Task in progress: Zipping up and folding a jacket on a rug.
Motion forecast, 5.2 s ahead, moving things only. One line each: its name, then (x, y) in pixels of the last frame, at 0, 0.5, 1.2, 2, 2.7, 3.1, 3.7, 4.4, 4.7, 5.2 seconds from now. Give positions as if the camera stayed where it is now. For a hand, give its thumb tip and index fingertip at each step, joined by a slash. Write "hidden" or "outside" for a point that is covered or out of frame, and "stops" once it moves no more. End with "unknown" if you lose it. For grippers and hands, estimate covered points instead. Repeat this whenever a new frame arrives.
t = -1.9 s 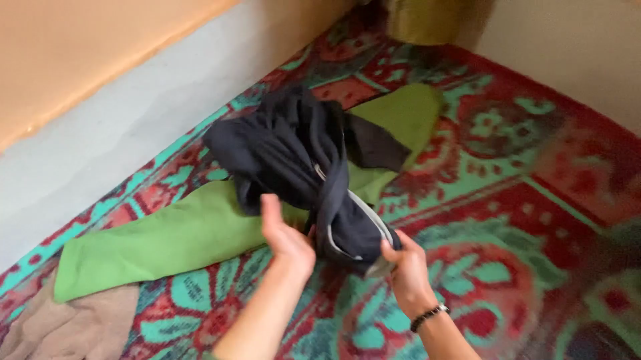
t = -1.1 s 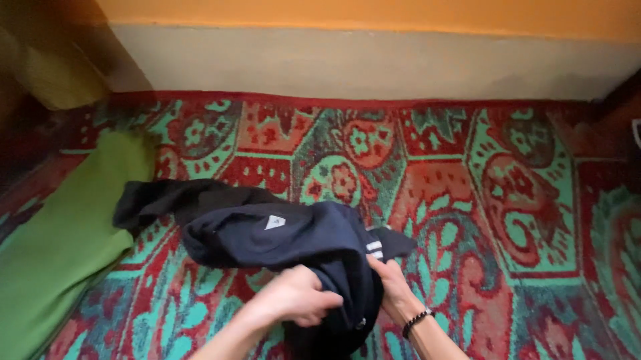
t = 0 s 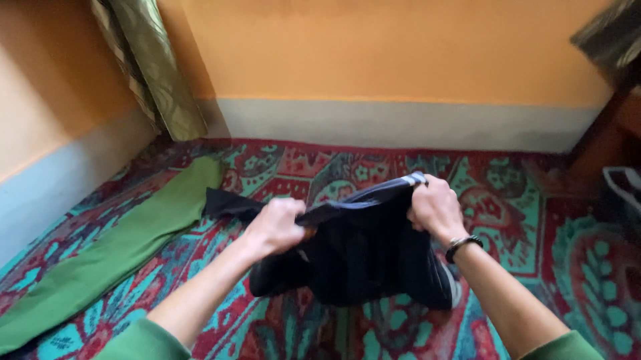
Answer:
navy Adidas zip jacket: (346, 245) (347, 237) (310, 175) (307, 275) (319, 286) (320, 286) (323, 277) (328, 273) (341, 282) (346, 274)
left hand: (309, 228)/(302, 222) (310, 277)/(310, 275) (202, 153)/(210, 163) (283, 340)/(280, 339) (332, 328)/(326, 305) (363, 308)/(367, 308) (408, 296)/(417, 293) (426, 271)/(426, 267) (325, 239)/(334, 233) (243, 243)/(241, 240)
right hand: (420, 184)/(408, 190) (440, 169)/(423, 158) (346, 25)/(305, 36) (387, 312)/(415, 311) (410, 328)/(424, 343) (439, 333)/(447, 315) (414, 307)/(418, 309) (401, 299)/(401, 300) (457, 293)/(458, 286) (457, 230)/(472, 233)

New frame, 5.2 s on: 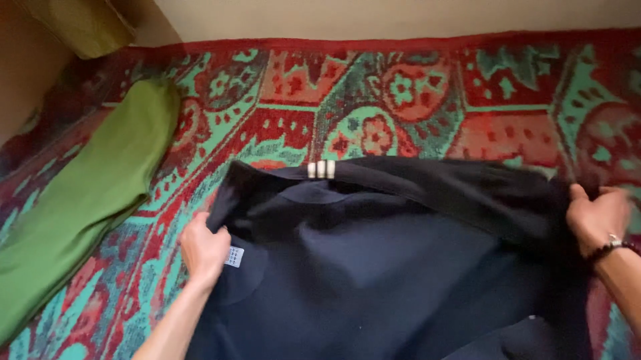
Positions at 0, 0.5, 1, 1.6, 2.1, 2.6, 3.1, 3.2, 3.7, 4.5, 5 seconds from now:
navy Adidas zip jacket: (386, 275) (374, 281) (379, 310) (393, 303) (368, 294) (387, 295) (378, 306) (377, 304) (380, 300) (368, 311) (357, 306)
left hand: (220, 229)/(218, 221) (243, 185)/(234, 181) (229, 258)/(235, 262) (280, 272)/(286, 257) (280, 255)/(266, 230) (253, 244)/(249, 228) (191, 270)/(178, 279) (199, 254)/(184, 247) (216, 230)/(208, 231) (211, 298)/(218, 284) (231, 315)/(238, 302)
right hand: (573, 187)/(601, 192) (449, 211)/(449, 204) (434, 239)/(426, 232) (306, 229)/(326, 233) (323, 147)/(352, 136) (396, 209)/(413, 184) (344, 243)/(354, 215) (345, 241)/(354, 212) (343, 240)/(352, 209) (435, 317)/(397, 279) (551, 307)/(528, 283)

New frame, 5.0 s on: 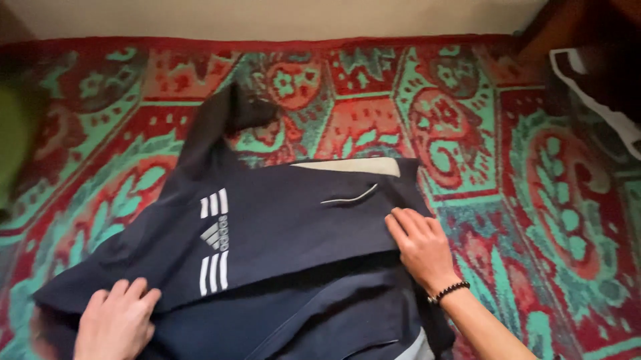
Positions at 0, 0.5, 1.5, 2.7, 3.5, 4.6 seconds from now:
navy Adidas zip jacket: (270, 275) (277, 269) (274, 268) (282, 269) (283, 272) (264, 190)
left hand: (143, 320)/(149, 305) (286, 196)/(286, 177) (283, 197)/(279, 175) (150, 225)/(141, 206) (215, 234)/(201, 207) (216, 189)/(193, 158)
right hand: (404, 232)/(388, 219) (398, 173)/(406, 171) (414, 191)/(427, 198) (276, 218)/(278, 187) (279, 217)/(287, 187) (235, 19)/(275, 20)

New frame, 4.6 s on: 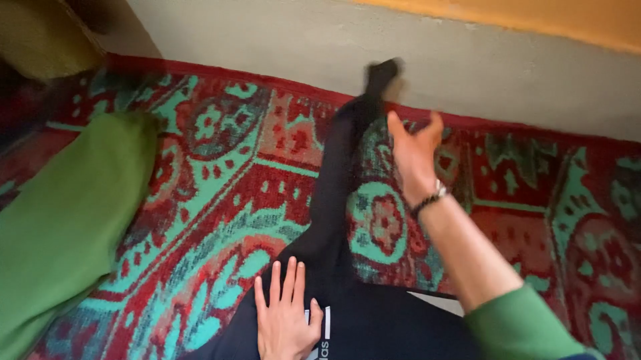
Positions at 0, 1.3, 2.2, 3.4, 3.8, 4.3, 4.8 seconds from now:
navy Adidas zip jacket: (376, 335) (366, 357) outside outside outside outside outside
left hand: (316, 302)/(301, 262) (311, 301)/(284, 264) outside/(323, 354) outside outside outside outside
right hand: (394, 115)/(436, 115) (298, 259)/(294, 236) outside outside outside outside outside

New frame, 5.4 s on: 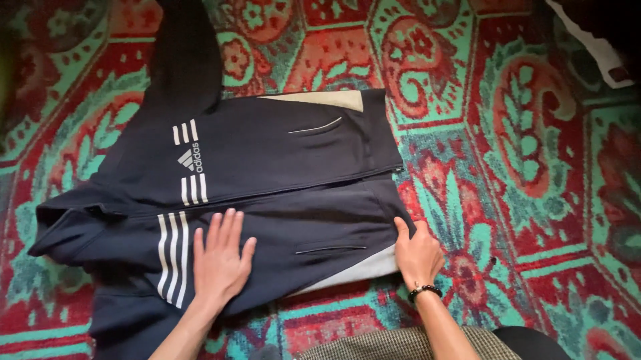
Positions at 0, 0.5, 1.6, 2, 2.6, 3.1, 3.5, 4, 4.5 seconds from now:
navy Adidas zip jacket: (245, 200) (247, 194) (256, 195) (246, 198) (225, 218) (224, 258) (207, 301) (210, 297) (233, 230)
left hand: (252, 241)/(240, 213) (272, 211)/(269, 189) (233, 227)/(242, 202) (100, 311)/(73, 306) outside outside outside outside outside
right hand: (400, 219)/(413, 229) (394, 186)/(403, 198) (264, 211)/(257, 200) (147, 275)/(133, 253) outside outside outside outside outside

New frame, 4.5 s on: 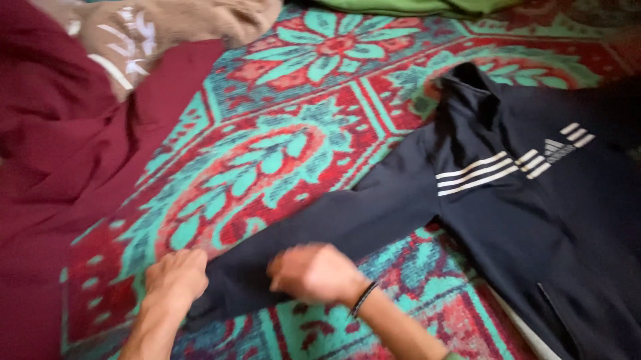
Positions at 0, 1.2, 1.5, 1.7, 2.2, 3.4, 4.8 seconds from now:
navy Adidas zip jacket: (561, 215) (575, 220) (568, 213) (567, 207) (560, 209) (565, 223) (571, 217)
left hand: (190, 275)/(200, 265) (322, 237)/(328, 214) (428, 213)/(438, 186) (411, 175)/(411, 159) (453, 114)/(446, 106) (470, 140)/(494, 140) (639, 303)/outside
right hand: (272, 284)/(274, 281) (339, 217)/(324, 203) (508, 200)/(499, 186) (534, 200)/(556, 188) (537, 198)/(554, 187) (540, 199)/(549, 201) outside

